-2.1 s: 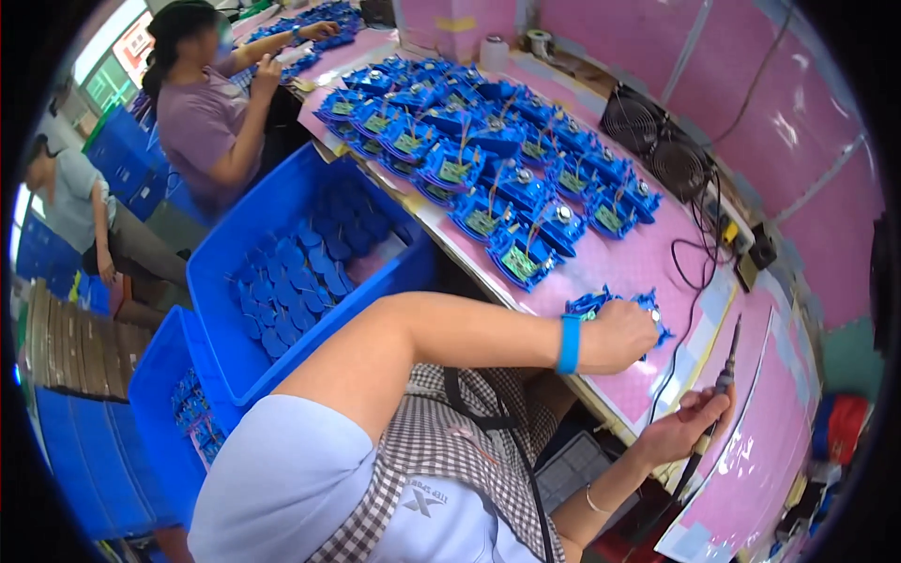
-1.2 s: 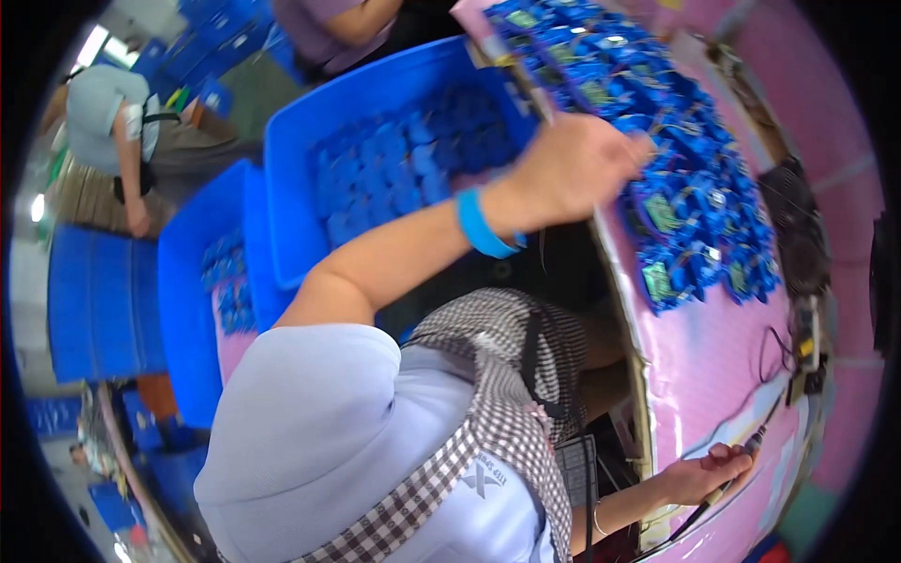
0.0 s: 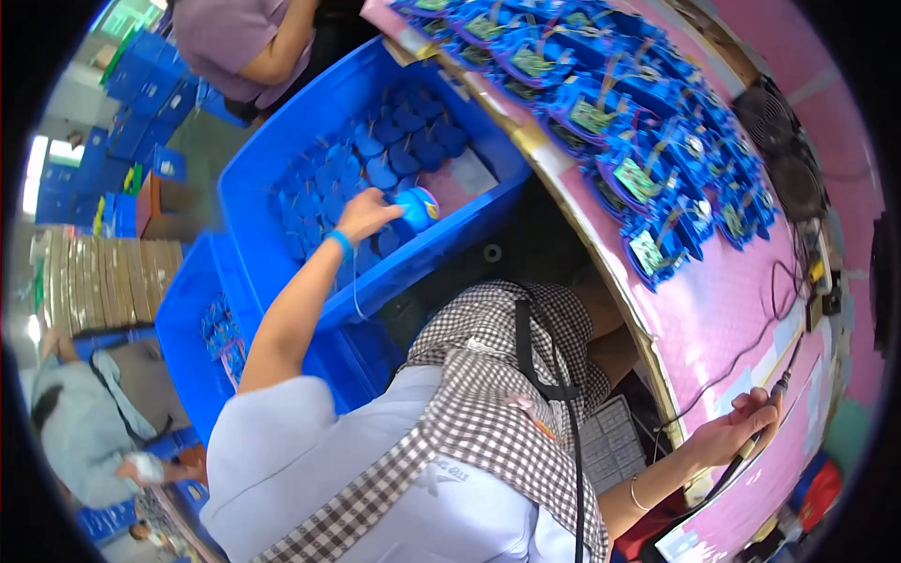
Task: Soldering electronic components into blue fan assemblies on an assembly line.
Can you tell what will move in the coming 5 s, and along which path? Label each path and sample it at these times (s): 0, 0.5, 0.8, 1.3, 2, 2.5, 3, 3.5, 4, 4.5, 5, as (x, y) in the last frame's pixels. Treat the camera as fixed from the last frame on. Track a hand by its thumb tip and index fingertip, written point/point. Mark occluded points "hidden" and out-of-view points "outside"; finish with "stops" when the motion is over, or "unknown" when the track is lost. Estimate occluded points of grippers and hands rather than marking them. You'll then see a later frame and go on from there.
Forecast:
soldering iron: (774, 397) (769, 377) (754, 367) (701, 368) (735, 361) (721, 399) (711, 388) (710, 385) (725, 398) stops
blue two-part toy housing: (414, 210) (740, 350) (726, 351) (726, 341) (707, 337) (722, 361) stops
left hand: (401, 212)/(384, 204) (710, 351)/(720, 314) (746, 293)/(717, 284) (755, 290)/(733, 285) (673, 335)/(653, 322) (726, 293)/(727, 289) (711, 310)/(719, 306) (711, 309)/(719, 306) (720, 322)/(724, 322) (720, 326)/(718, 327) (717, 300)/(711, 277)
right hand: (773, 411)/(776, 389) (740, 364)/(754, 376) (715, 366)/(733, 381) (675, 363)/(682, 378) (713, 358)/(718, 369) (719, 408)/(723, 397) (711, 395)/(716, 384) (709, 391)/(714, 381) (721, 405)/(726, 398) stops

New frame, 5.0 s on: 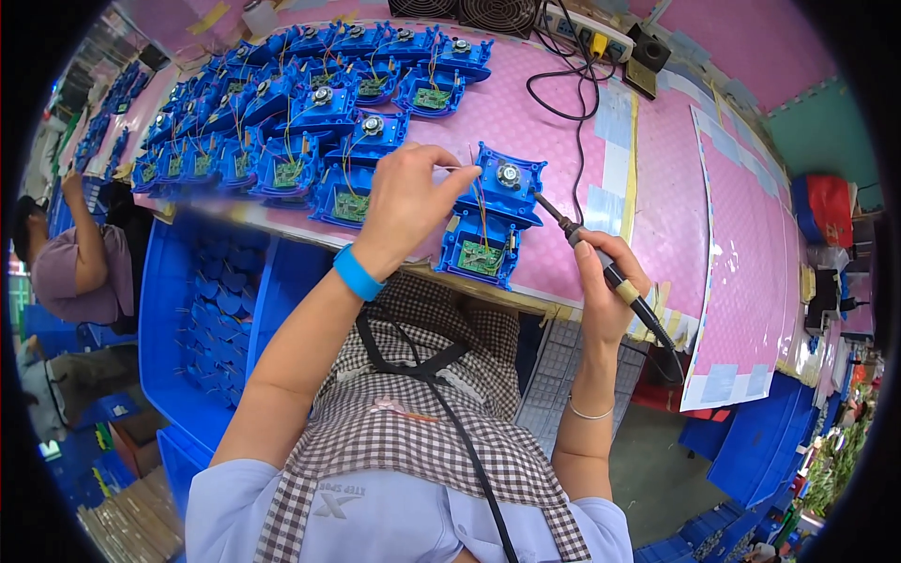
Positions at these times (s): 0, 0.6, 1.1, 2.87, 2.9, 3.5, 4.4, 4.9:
soldering iron: (579, 236) (580, 236) (591, 240) (572, 244) (572, 244) (594, 245) (582, 238) (560, 234)
left hand: (470, 170)/(450, 158) (478, 177)/(459, 180) (474, 182)/(462, 181) (505, 196)/(502, 196) (505, 196)/(502, 196) (503, 196)/(500, 197) (488, 178)/(468, 168) (494, 190)/(489, 179)
right hand: (578, 246)/(582, 236) (584, 245)/(584, 235) (594, 245)/(597, 232) (573, 250)/(578, 237) (574, 249)/(579, 237) (597, 251)/(604, 235) (582, 249)/(591, 232) (559, 240)/(565, 226)

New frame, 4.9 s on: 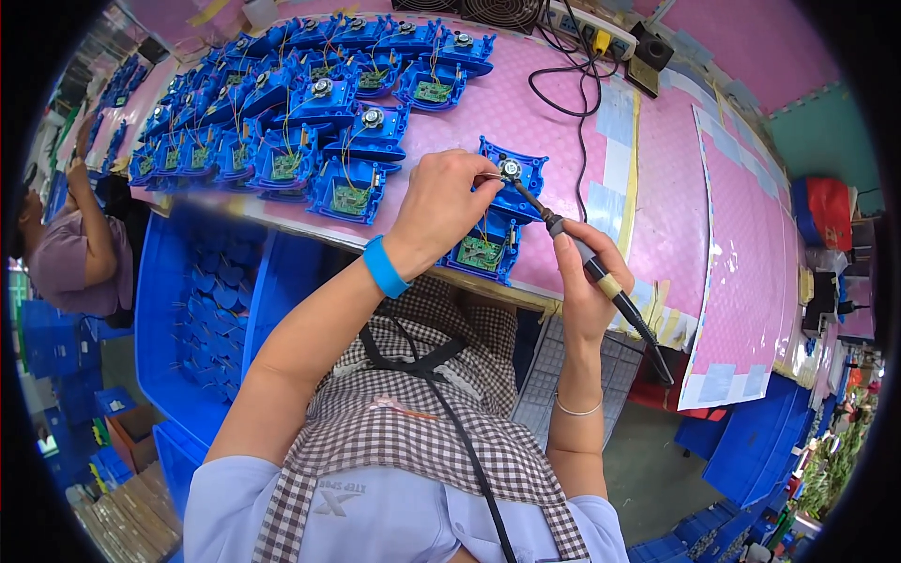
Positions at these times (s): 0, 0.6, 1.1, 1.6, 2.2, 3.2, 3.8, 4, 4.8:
soldering iron: (562, 231) (557, 231) (557, 230) (575, 233) (622, 238) (631, 219) (572, 182) (597, 220) (507, 242)
blue two-part toy housing: (496, 211) (496, 211) (496, 211) (496, 211) (500, 211) (172, 82) hidden hidden (194, 131)
right hand: (561, 237)/(567, 223) (553, 239)/(563, 226) (556, 238)/(565, 225) (572, 244)/(580, 231) (612, 254)/(612, 237) (631, 235)/(624, 216) (573, 166)/(560, 180) (569, 189)/(562, 169) (460, 260)/(477, 267)

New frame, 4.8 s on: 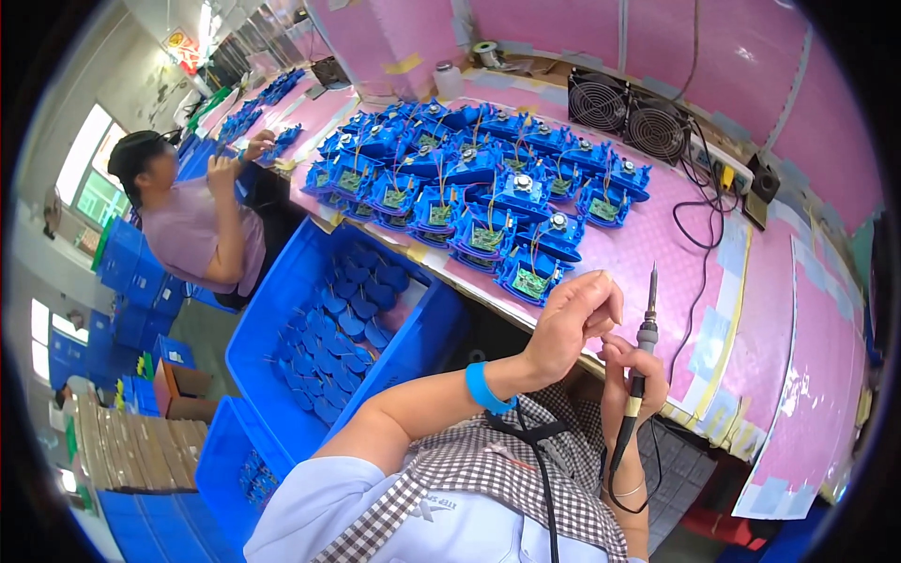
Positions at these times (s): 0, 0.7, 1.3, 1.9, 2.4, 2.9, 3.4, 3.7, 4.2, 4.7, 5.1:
soldering iron: (646, 342) (696, 347) (696, 335) (707, 322) (716, 349) (734, 378) (714, 349) (740, 316) (720, 320) (695, 324) (697, 326)
blue assembly with circuit board: (501, 211) (502, 201) (456, 190) stops
blue two-part toy housing: (408, 175) (408, 175) (393, 171) (398, 167) (403, 163) (403, 163) (403, 163) (403, 163) (403, 163) (403, 163) (421, 141)
blue two-part toy housing: hidden hidden hidden (386, 337) (379, 303) (671, 293) (660, 288) stops
blue assembly with circuit board: (542, 256) (542, 256) (542, 256) (542, 256) (542, 256) (542, 256) (552, 234) (522, 244) (343, 520) hidden hidden
left hand: (599, 274)/(610, 317) (522, 221)/(505, 208) (420, 157)/(407, 146) (391, 324)/(365, 320) (366, 310)/(364, 303) (655, 297)/(635, 270) (566, 260)/(555, 252) (532, 295)/(513, 288) (352, 529)/(350, 530) (266, 445)/(273, 456) (434, 155)/(427, 137)
right hand: (609, 350)/(622, 357) (663, 348)/(676, 358) (665, 338)/(677, 346) (683, 324)/(694, 330) (686, 351)/(693, 359) (699, 376)/(712, 389) (681, 351)/(696, 359) (706, 317)/(717, 296) (652, 287)/(658, 292) (668, 318)/(675, 334) (670, 333)/(677, 343)

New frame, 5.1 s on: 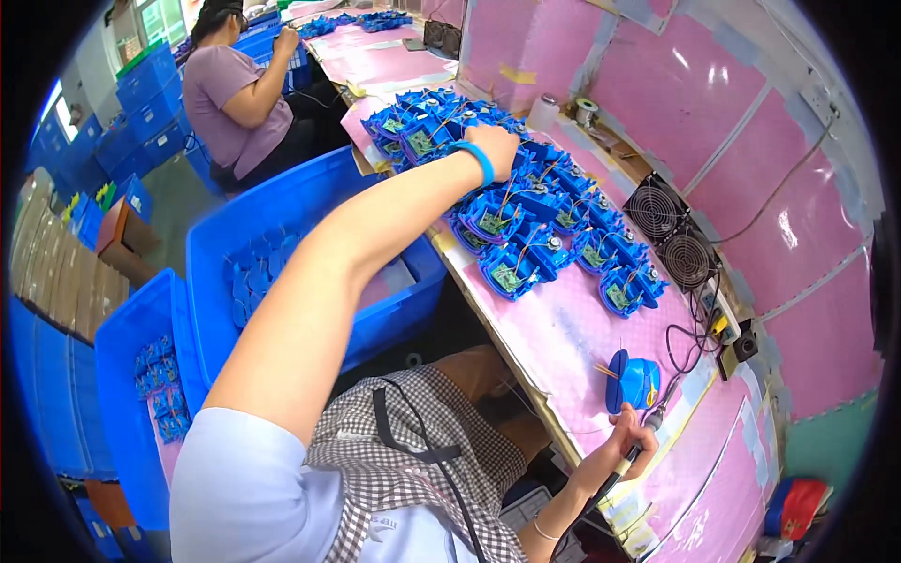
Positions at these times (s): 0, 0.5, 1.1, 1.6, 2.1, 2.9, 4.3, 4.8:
soldering iron: (653, 419) hidden hidden (648, 414) (676, 407) (658, 410) (640, 414) (645, 414)
blue assembly with circuit board: (512, 208) hidden hidden (511, 214) (349, 176) hidden hidden hidden
blue two-part toy housing: (500, 148) (175, 286) (225, 445) hidden hidden hidden hidden hidden
blue assembly with circuit board: hidden hidden hidden hidden hidden hidden (466, 127) (182, 255)
left hand: (504, 166)/(506, 147) (187, 317)/(183, 309) (216, 446)/(216, 450) (502, 215)/(495, 191) (327, 222)/(316, 212) (162, 328)/(160, 340) (443, 128)/(453, 126) (179, 283)/(176, 273)
right hand: (629, 416)/(631, 427) (664, 381)/(663, 383) (647, 380)/(650, 380) (625, 407)/(630, 419) (647, 391)/(654, 375) (643, 386)/(645, 388) (617, 408)/(621, 418) (581, 350)/(587, 340)

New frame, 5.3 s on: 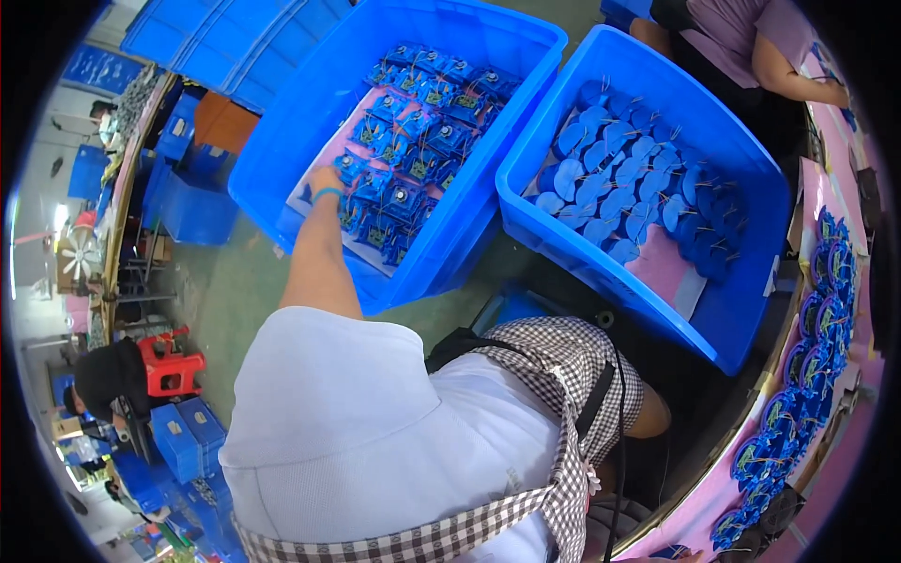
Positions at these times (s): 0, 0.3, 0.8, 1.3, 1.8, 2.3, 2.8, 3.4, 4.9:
blue assembly with circuit board: (749, 457) (749, 457) (756, 456) (505, 47) (376, 118) hidden hidden hidden hidden
blue assembly with circuit board: (779, 429) (779, 429) (779, 429) (779, 429) (779, 429) (779, 429) (806, 396) (302, 165) hidden
left hand: (333, 176)/(334, 174) (398, 85)/(399, 78) (736, 469)/(747, 458) (497, 75)/(499, 61) (351, 112)/(352, 112) (800, 363)/(809, 348) (803, 392)/(806, 386) (306, 179)/(307, 171) (659, 561)/(673, 537)
right hand: (699, 469)/(709, 464) outside outside outside (695, 495)/(687, 491) (658, 558)/outside (655, 562)/(650, 562) (697, 436)/(700, 433) outside

